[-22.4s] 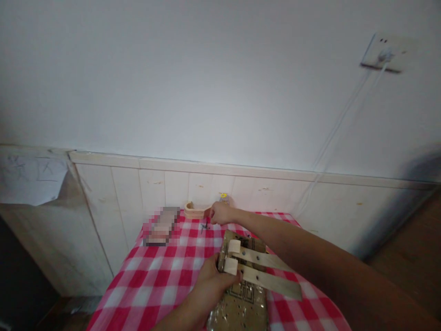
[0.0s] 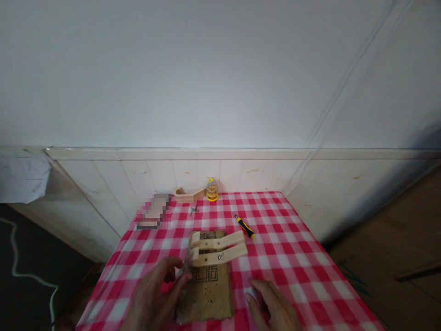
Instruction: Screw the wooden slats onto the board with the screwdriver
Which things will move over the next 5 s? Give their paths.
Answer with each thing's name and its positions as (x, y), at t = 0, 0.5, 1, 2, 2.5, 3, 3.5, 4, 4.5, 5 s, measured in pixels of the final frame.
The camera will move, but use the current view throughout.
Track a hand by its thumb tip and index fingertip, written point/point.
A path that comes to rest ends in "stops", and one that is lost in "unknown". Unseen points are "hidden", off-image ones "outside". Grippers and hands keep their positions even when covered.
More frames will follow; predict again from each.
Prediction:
yellow and black screwdriver: (245, 226) (245, 226) (241, 222) (250, 219) (242, 214) (225, 228) (223, 228) stops
left hand: (187, 273)/(182, 267) (208, 299)/(215, 284) (215, 253)/(216, 244) (215, 243)/(218, 244) (214, 243)/(217, 246) (212, 245)/(216, 248) (212, 244)/(216, 247) (212, 244)/(217, 245) stops

